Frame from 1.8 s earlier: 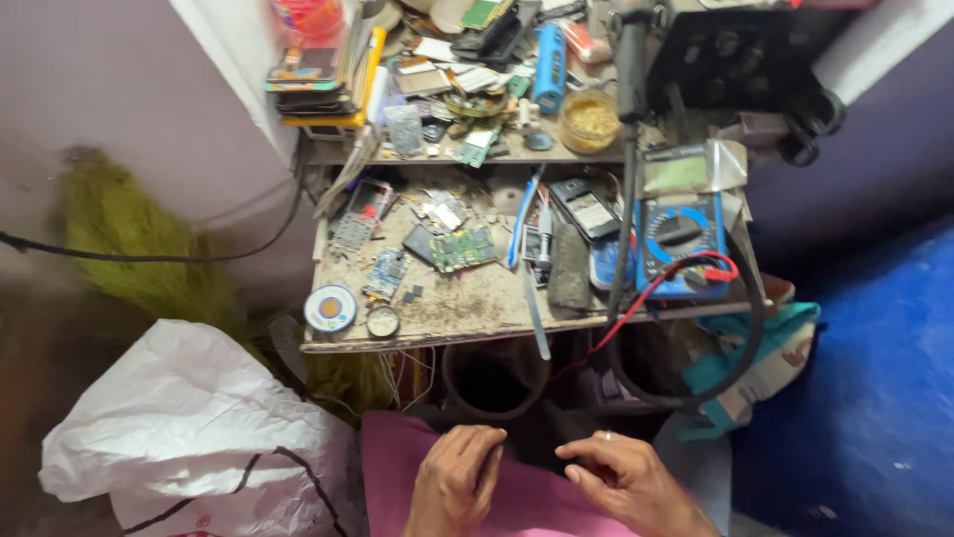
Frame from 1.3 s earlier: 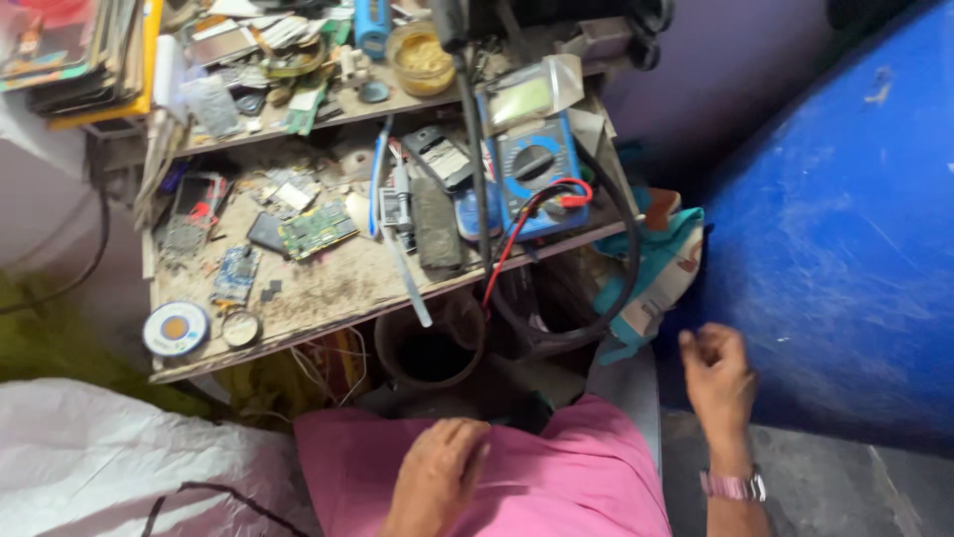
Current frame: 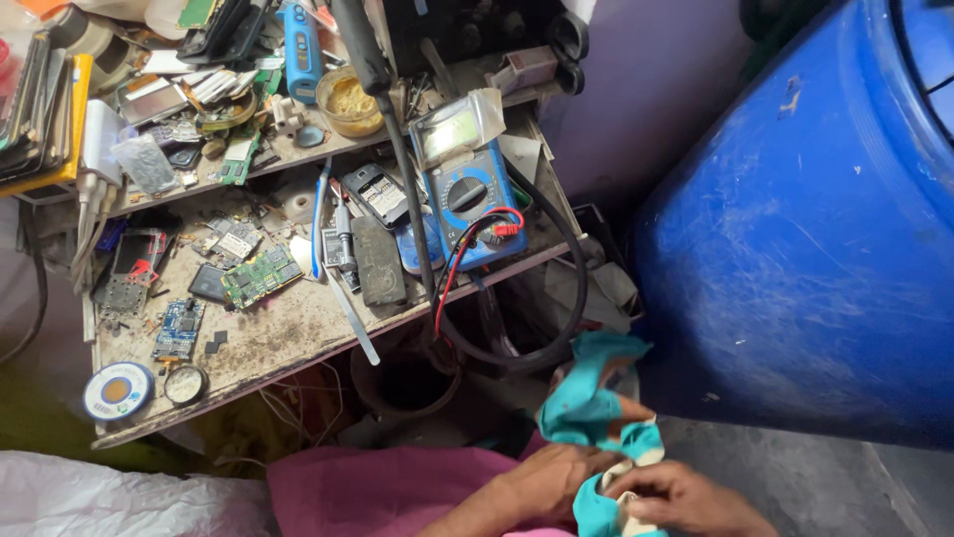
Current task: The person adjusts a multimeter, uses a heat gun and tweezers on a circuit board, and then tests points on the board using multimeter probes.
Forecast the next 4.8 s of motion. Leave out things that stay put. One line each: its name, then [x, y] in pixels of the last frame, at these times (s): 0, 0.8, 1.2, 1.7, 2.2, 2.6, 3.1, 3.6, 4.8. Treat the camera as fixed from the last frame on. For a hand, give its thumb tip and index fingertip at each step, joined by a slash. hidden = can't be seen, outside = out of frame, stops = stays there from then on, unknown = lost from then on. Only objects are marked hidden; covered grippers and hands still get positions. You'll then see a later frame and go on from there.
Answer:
teal and cream cloth bag: [608, 436] [745, 463] hidden hidden hidden hidden hidden hidden hidden
white smartphone: hidden hidden hidden hidden hidden hidden [579, 289] [568, 288] [614, 279]
slim dark phone part: hidden hidden hidden hidden hidden hidden [541, 403] outside hidden
crumpled beige paper wrapping: [599, 291] [599, 291] [599, 291] [599, 291] [557, 295] [552, 299] [538, 302] stops
left hand: [613, 504]/[630, 460] [585, 490]/[589, 450] [507, 490]/[505, 456] [503, 490]/[499, 455] [522, 486]/[518, 454] [594, 347]/[554, 314] [540, 444]/[545, 418] outside [421, 458]/[415, 446]
right hand: [635, 499]/[613, 486] [670, 479]/[669, 442] [650, 458]/[652, 450] [589, 321]/[617, 290] [585, 270]/[588, 266] [582, 270]/[592, 276] [619, 297]/[610, 298] [596, 283]/[595, 279] [633, 301]/[635, 298]

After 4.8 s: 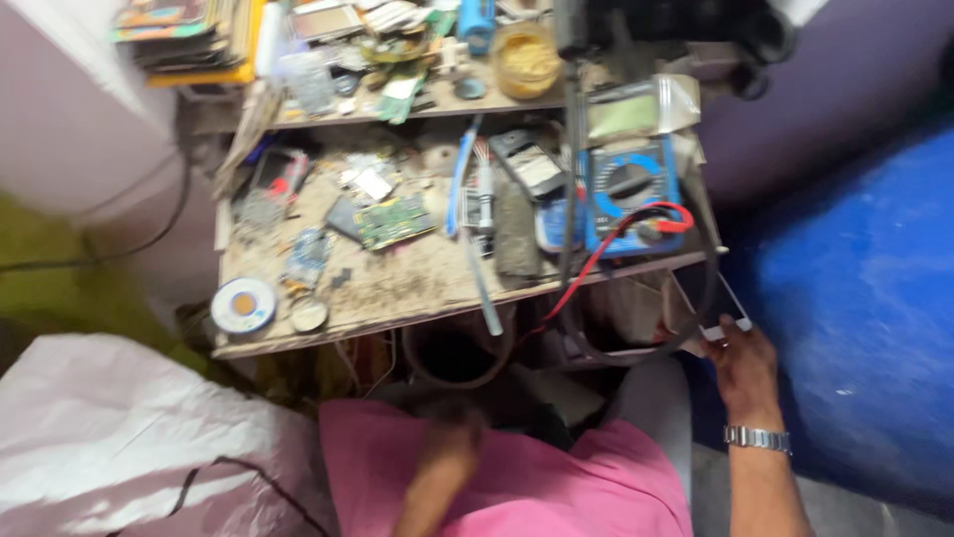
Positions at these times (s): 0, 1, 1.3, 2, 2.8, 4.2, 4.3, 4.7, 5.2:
white smartphone: [713, 298] [779, 332] [745, 293] [717, 254] hidden hidden hidden hidden hidden
crumpled beige paper wrapping: [634, 306] [676, 297] [672, 287] [659, 299] [655, 306] [628, 309] [642, 307] [643, 299] [641, 296]
left hand: [478, 428]/[472, 416] [620, 310]/[621, 311] [631, 310]/[621, 290] [630, 327]/[628, 316] [597, 333]/[600, 288] [586, 307]/[577, 279] [611, 320]/[618, 296] [614, 337]/[627, 310] [616, 333]/[622, 307]
right hand: [725, 325]/[727, 322] [781, 369]/[779, 357] [755, 319]/[763, 309] [740, 251]/[733, 235] [708, 324]/[705, 308] [656, 326]/[659, 310] [659, 321]/[663, 302] [704, 305]/[701, 292] [729, 301]/[728, 289]

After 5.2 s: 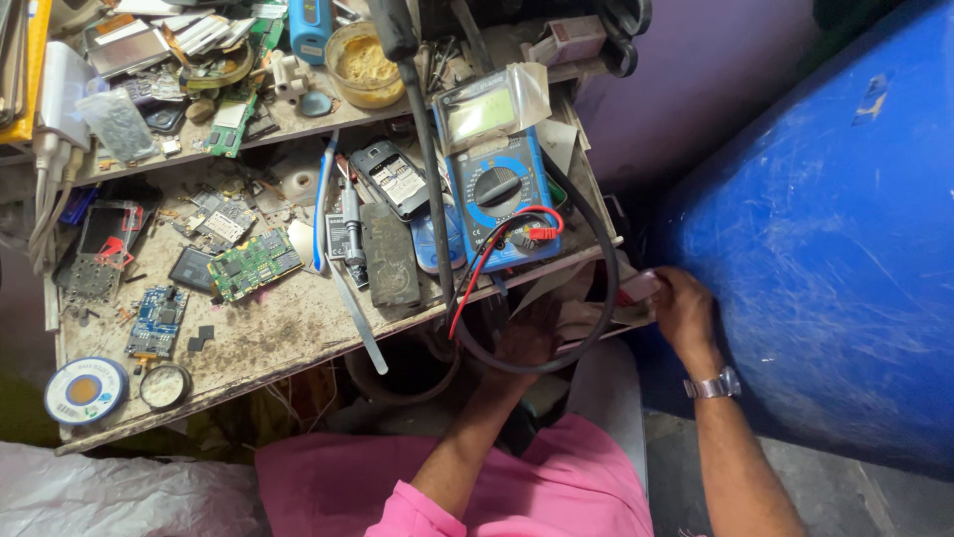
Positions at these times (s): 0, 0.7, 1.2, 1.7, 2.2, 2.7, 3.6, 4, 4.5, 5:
crumpled beige paper wrapping: [566, 295] [573, 291] [567, 300] [574, 298] [571, 299] [569, 299] [561, 313] [556, 316] [545, 320] [554, 313]
left hand: [552, 334]/[555, 306] [571, 345]/[572, 327] [549, 341]/[552, 325] [547, 336]/[547, 321] [552, 351]/[554, 336] [554, 361]/[563, 348] [498, 367]/[510, 350] [518, 355]/[516, 347] [516, 364]/[513, 347] [559, 333]/[549, 302]
right hand: [658, 285]/[655, 272] [604, 289]/[612, 277] [600, 271]/[606, 271] [662, 265]/[660, 264] [620, 280]/[625, 264] [588, 324]/[590, 307] [583, 322]/[587, 305] [585, 319]/[584, 311] [570, 316]/[579, 307] [600, 349]/[597, 341]

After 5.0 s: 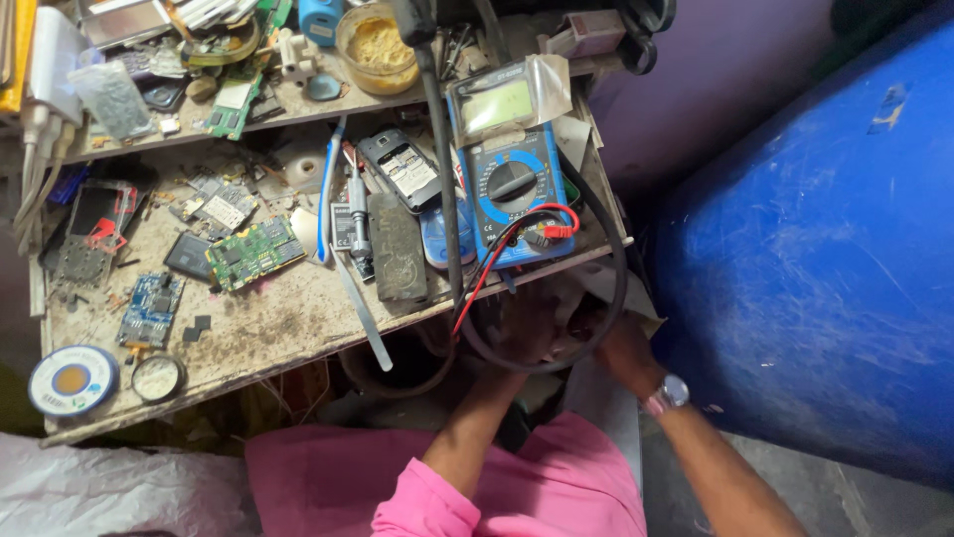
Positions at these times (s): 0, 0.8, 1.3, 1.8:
left hand: [560, 331]/[551, 299] [533, 295]/[531, 272] [519, 286]/[515, 269] [510, 279]/[506, 261]
right hand: [599, 348]/[596, 340] [586, 336]/[585, 314] [573, 299]/[580, 268] [578, 287]/[578, 272]

